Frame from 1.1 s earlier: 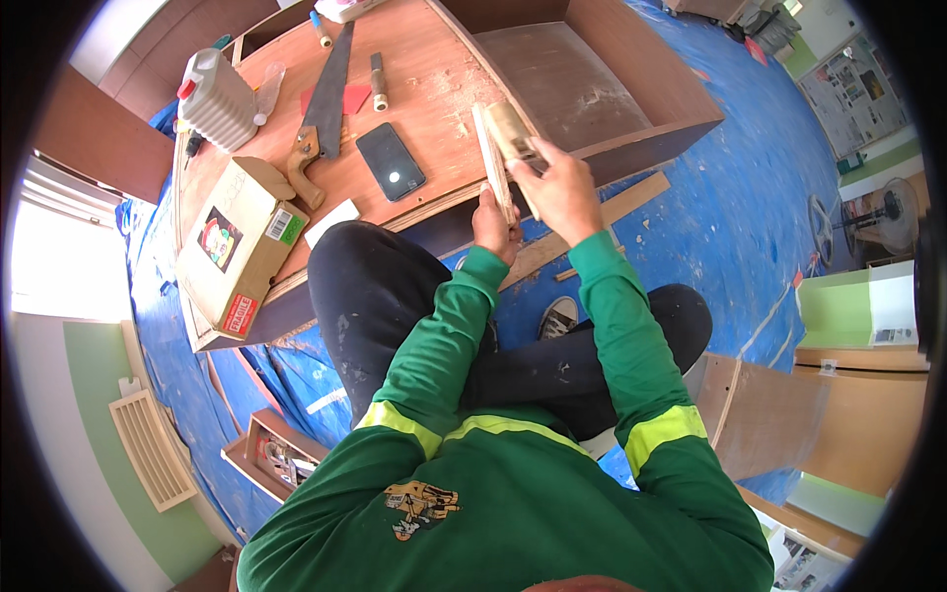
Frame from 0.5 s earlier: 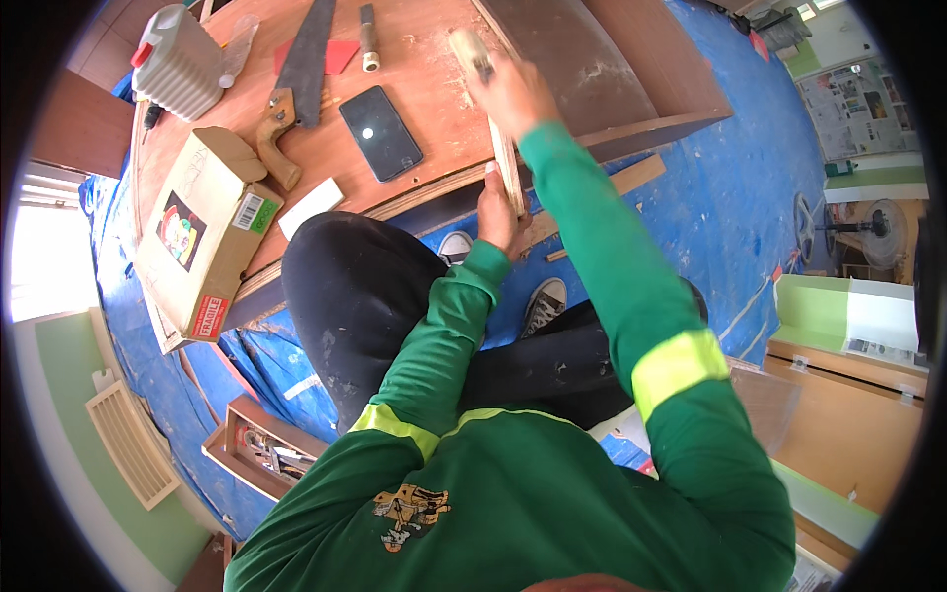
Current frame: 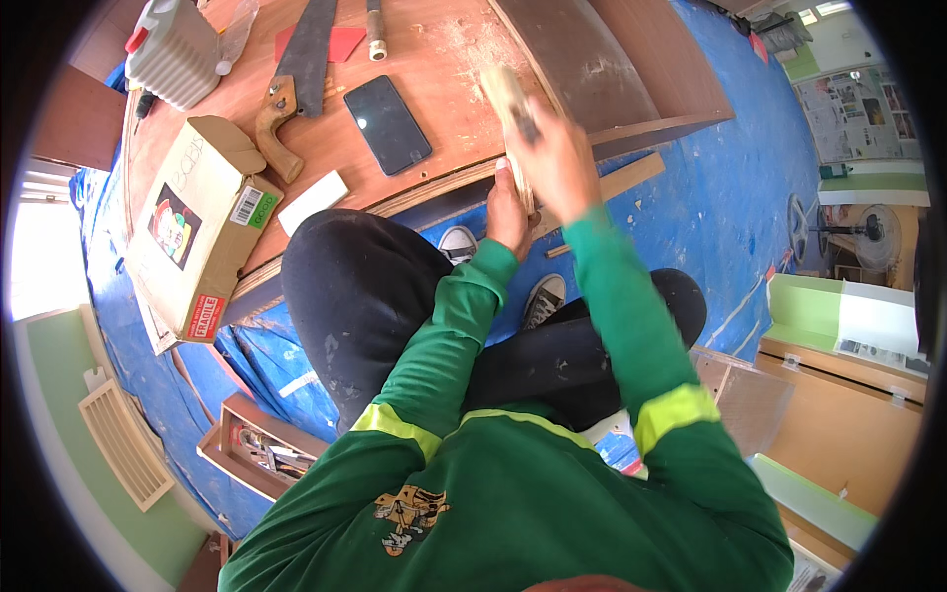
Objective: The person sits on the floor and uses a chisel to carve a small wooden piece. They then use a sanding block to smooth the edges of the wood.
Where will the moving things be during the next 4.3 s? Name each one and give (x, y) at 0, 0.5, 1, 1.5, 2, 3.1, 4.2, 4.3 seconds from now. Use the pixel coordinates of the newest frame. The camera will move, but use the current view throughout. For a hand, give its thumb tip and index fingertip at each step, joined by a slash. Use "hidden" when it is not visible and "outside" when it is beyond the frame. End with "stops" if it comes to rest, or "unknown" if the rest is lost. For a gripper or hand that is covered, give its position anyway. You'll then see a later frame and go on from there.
wooden hand plane: (511, 107) (519, 141) (525, 151) (507, 92) (502, 60) (496, 30) (702, 175) (702, 176)
narrow pale wood strip: (518, 169) (508, 85) (511, 94) (516, 154) (514, 141) (510, 122) (564, 102) (564, 99)
left hand: (496, 163)/(527, 172) (497, 164)/(533, 166) (495, 161)/(532, 163) (497, 158)/(531, 169) (498, 158)/(531, 173) (495, 160)/(529, 179) (576, 159)/(572, 164) (577, 155)/(571, 159)
right hand: (512, 125)/(532, 104) (516, 158)/(537, 130) (520, 169)/(544, 141) (506, 120)/(524, 97) (502, 86)/(521, 73) (494, 51)/(513, 46) (721, 175)/(698, 163) (723, 175)/(700, 163)

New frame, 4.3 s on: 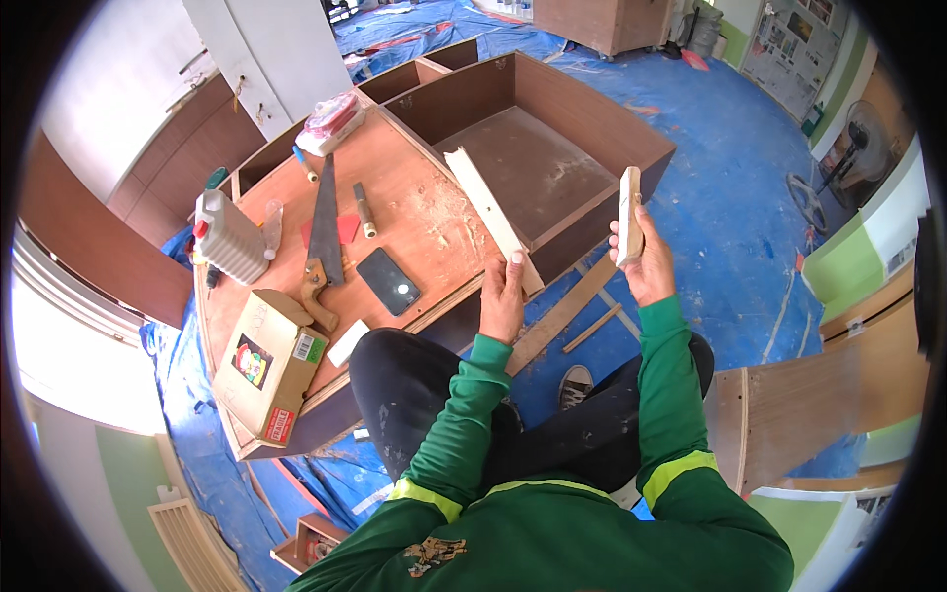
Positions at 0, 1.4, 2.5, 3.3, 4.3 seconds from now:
wooden hand plane: (629, 216) (659, 197) (494, 232) (452, 246) (474, 261)
narrow pale wood strip: (493, 218) (460, 242) (467, 262) (449, 218) (461, 222)
left hand: (514, 254)/(521, 258) (466, 250)/(452, 244) (466, 282)/(488, 284) (470, 283)/(497, 273) (474, 279)/(502, 270)
right hand: (641, 204)/(625, 207) (678, 199)/(651, 193) (502, 256)/(518, 232) (458, 257)/(468, 234) (473, 268)/(487, 242)

